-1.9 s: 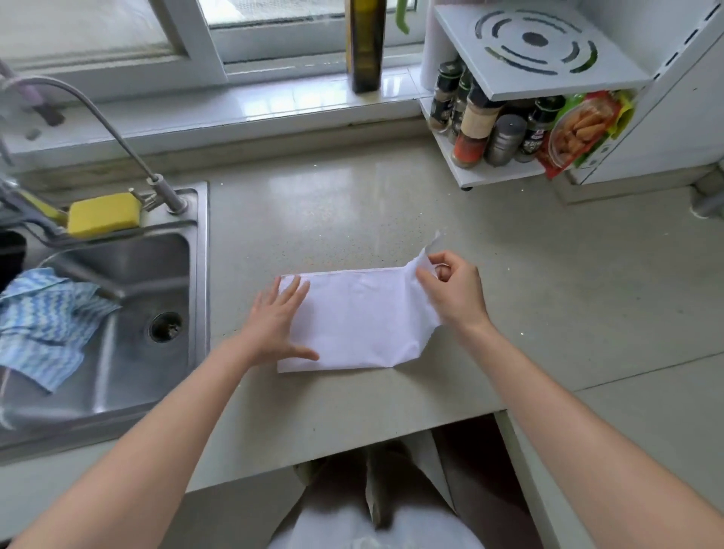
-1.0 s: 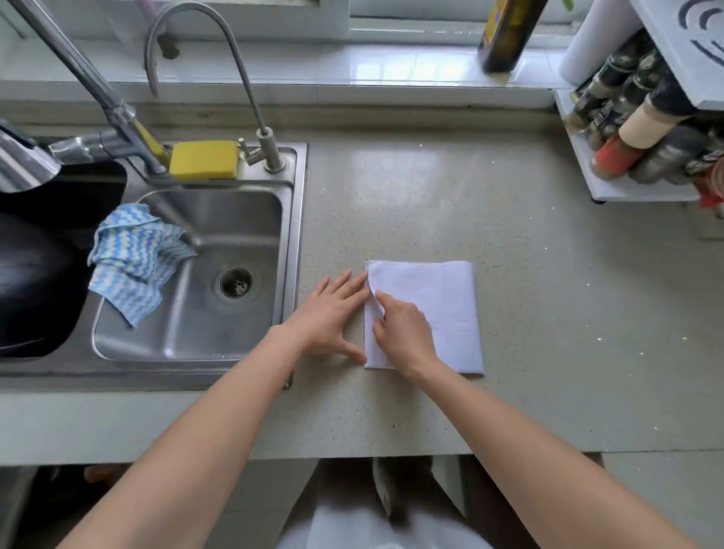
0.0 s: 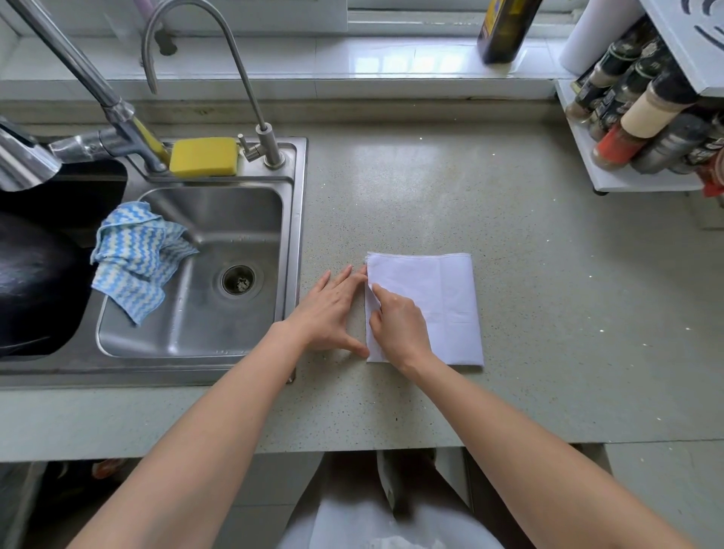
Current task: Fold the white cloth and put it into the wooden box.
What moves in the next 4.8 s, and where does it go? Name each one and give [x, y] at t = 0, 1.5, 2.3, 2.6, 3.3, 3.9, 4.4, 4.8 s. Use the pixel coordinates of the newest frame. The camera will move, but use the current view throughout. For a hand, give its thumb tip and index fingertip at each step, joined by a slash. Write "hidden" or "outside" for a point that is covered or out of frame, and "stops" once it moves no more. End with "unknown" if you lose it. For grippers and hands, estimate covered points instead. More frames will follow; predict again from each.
white cloth: [425, 308] [410, 311] [404, 309] [409, 316] [412, 303] [408, 298] [397, 296] [399, 295]
left hand: [371, 352]/[368, 274] [426, 324]/[425, 287] [393, 302]/[377, 269] [392, 297]/[380, 259] [366, 312]/[366, 330] [359, 269]/[354, 285] [366, 267]/[354, 280] [380, 270]/[379, 239]
right hand: [383, 305]/[371, 284] [478, 330]/[481, 334] [421, 318]/[426, 281] [431, 360]/[431, 305] [451, 300]/[465, 321] [460, 283]/[462, 289] [413, 285]/[417, 251] [400, 299]/[407, 264]

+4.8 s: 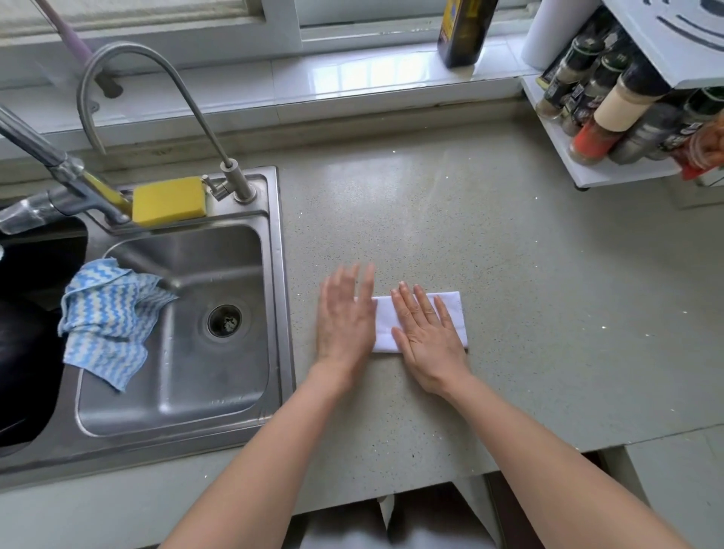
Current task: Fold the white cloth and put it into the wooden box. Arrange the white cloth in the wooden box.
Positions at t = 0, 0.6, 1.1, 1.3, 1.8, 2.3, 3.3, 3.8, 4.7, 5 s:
white cloth: [396, 321] [407, 325] [407, 346] [296, 379] hidden hidden hidden hidden hidden hidden
left hand: [373, 299]/[367, 267] [364, 299]/[357, 296] [348, 350]/[351, 352] [230, 401]/[225, 424] unknown
right hand: [397, 325]/[399, 288] [455, 305]/[438, 278] [443, 301]/[450, 304] [331, 332]/[345, 332] outside unknown

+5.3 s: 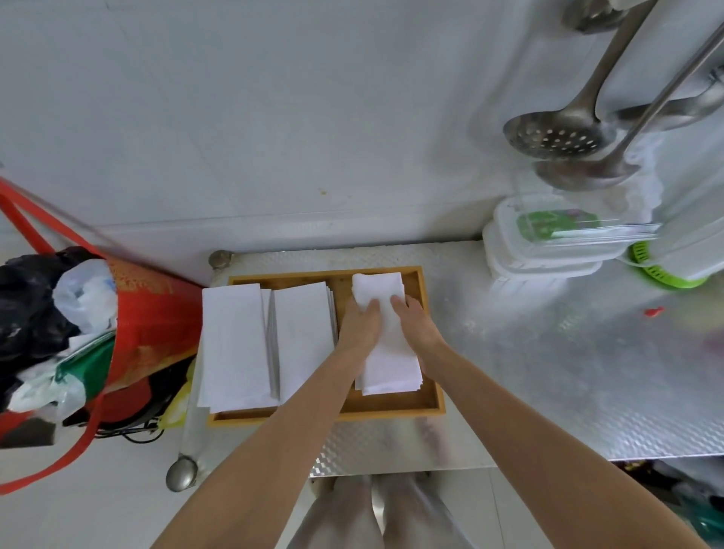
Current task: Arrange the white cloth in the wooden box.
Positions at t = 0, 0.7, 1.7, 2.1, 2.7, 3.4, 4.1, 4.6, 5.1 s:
stack of folded white cloths: [387, 333] [393, 327] [399, 297] [390, 333] [381, 327] [389, 329] [393, 333] [403, 333] [401, 329]
left hand: [371, 295]/[360, 298] [380, 279]/[372, 273] [406, 292]/[392, 276] [370, 294]/[358, 297] [393, 369]/[358, 317] [363, 283]/[353, 280] [375, 320]/[368, 304] [381, 323]/[374, 305] [336, 283]/[338, 285]
right hand: [399, 292]/[400, 295] [394, 294]/[400, 284] [406, 302]/[404, 284] [408, 322]/[406, 322] [414, 376]/[411, 342] [408, 274]/[392, 291] [413, 312]/[401, 322] [443, 305]/[414, 319] [459, 281]/[445, 291]

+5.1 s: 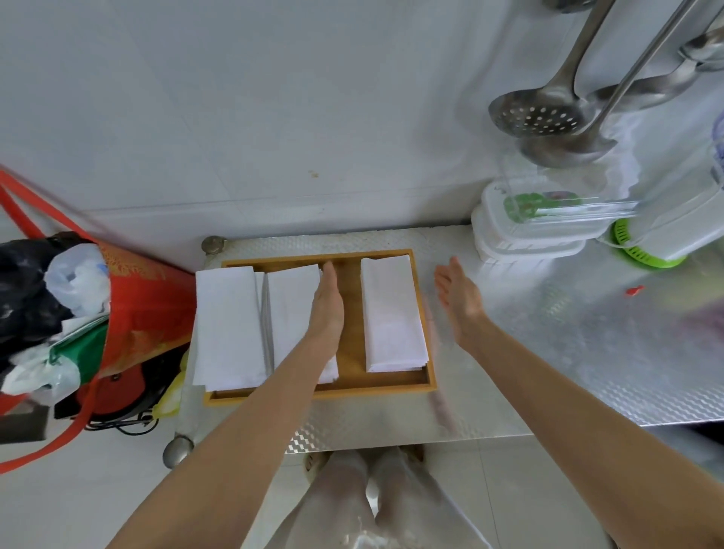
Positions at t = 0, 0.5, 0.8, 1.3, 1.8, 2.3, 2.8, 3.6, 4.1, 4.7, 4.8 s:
stack of folded white cloths: [295, 315] [295, 315] [295, 315] [304, 325] [313, 313] [314, 312] [293, 285] [309, 284] [309, 283] [308, 320] [307, 322]
left hand: [329, 263]/[331, 267] [350, 256]/[373, 265] [250, 277]/[274, 288] [278, 280]/[293, 295] [281, 255]/[299, 269] [299, 271]/[291, 280] [299, 274]/[292, 255] [327, 290]/[307, 238] [325, 281]/[305, 241] [318, 285]/[310, 281] [320, 286]/[309, 283]
right hand: [449, 260]/[436, 272] [425, 263]/[408, 281] [325, 278]/[328, 276] [322, 308]/[332, 306] [324, 269]/[336, 271] [329, 287]/[346, 292] [320, 290]/[316, 258] [325, 316]/[328, 267] [316, 321]/[328, 283] [316, 320]/[337, 319] [316, 321]/[336, 319]

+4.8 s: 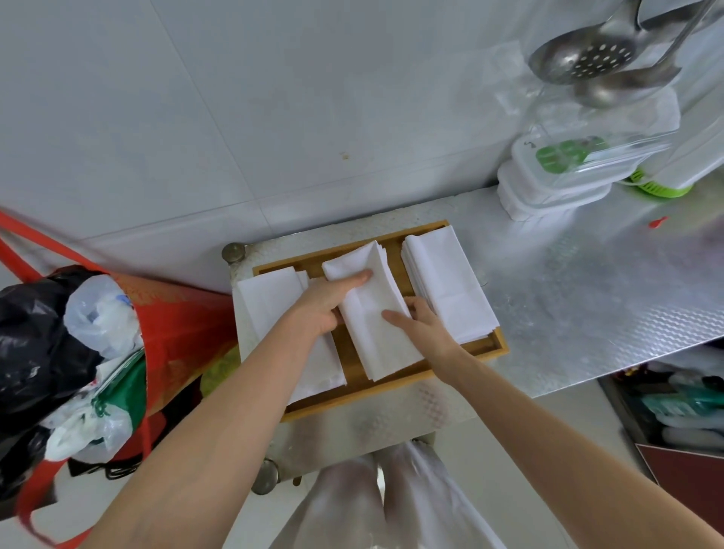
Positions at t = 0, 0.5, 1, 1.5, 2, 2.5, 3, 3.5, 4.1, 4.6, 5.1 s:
stack of folded white cloths: [372, 311] [367, 301] [374, 301] [381, 299] [385, 300] [393, 301] [397, 303] [400, 304] [392, 300] stops
stack of folded white cloths: [279, 319] [279, 319] [279, 319] [279, 319] [279, 319] [279, 319] [279, 319] [279, 319] [279, 319] [297, 334] [306, 334]
left hand: [375, 273]/[356, 273] [372, 264]/[363, 261] [357, 267]/[334, 260] [361, 292]/[357, 281] [370, 286]/[366, 281] [405, 341]/[372, 303] [409, 345]/[380, 317] [384, 319]/[378, 328] [327, 286]/[320, 273] [260, 307]/[259, 297] [275, 303]/[263, 289]
right hand: [378, 309]/[392, 303] [367, 308]/[374, 299] [395, 311]/[402, 290] [372, 339]/[406, 283] [394, 357]/[374, 293] [374, 262]/[366, 238] [354, 260]/[358, 248] [354, 259]/[357, 248] [341, 234]/[338, 228] [305, 285]/[326, 292] [300, 307]/[325, 304]

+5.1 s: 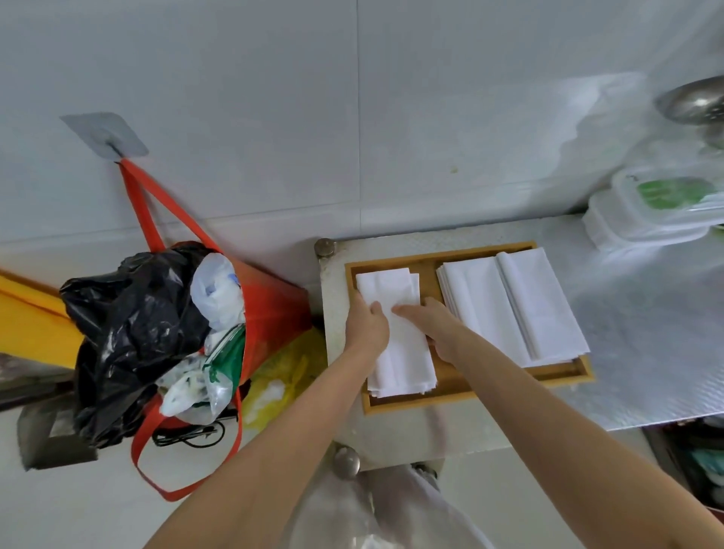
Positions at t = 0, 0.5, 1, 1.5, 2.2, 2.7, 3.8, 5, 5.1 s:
stack of folded white cloths: [397, 333] [413, 284] [424, 278] [423, 279] [417, 277] [417, 280] [417, 278] [405, 321] [409, 321]
left hand: [371, 300]/[356, 285] [406, 250]/[380, 238] [443, 262]/[391, 216] [423, 246]/[401, 221] [395, 233]/[405, 222] [396, 236]/[408, 225] [423, 281]/[407, 241] [382, 300]/[366, 289] [383, 300]/[368, 288]
right hand: [390, 307]/[408, 307] [417, 287]/[410, 264] [419, 304]/[432, 245] [413, 304]/[425, 234] [417, 289]/[405, 259] [419, 278]/[411, 256] [416, 281]/[418, 252] [422, 294]/[410, 305] [429, 292]/[410, 308]

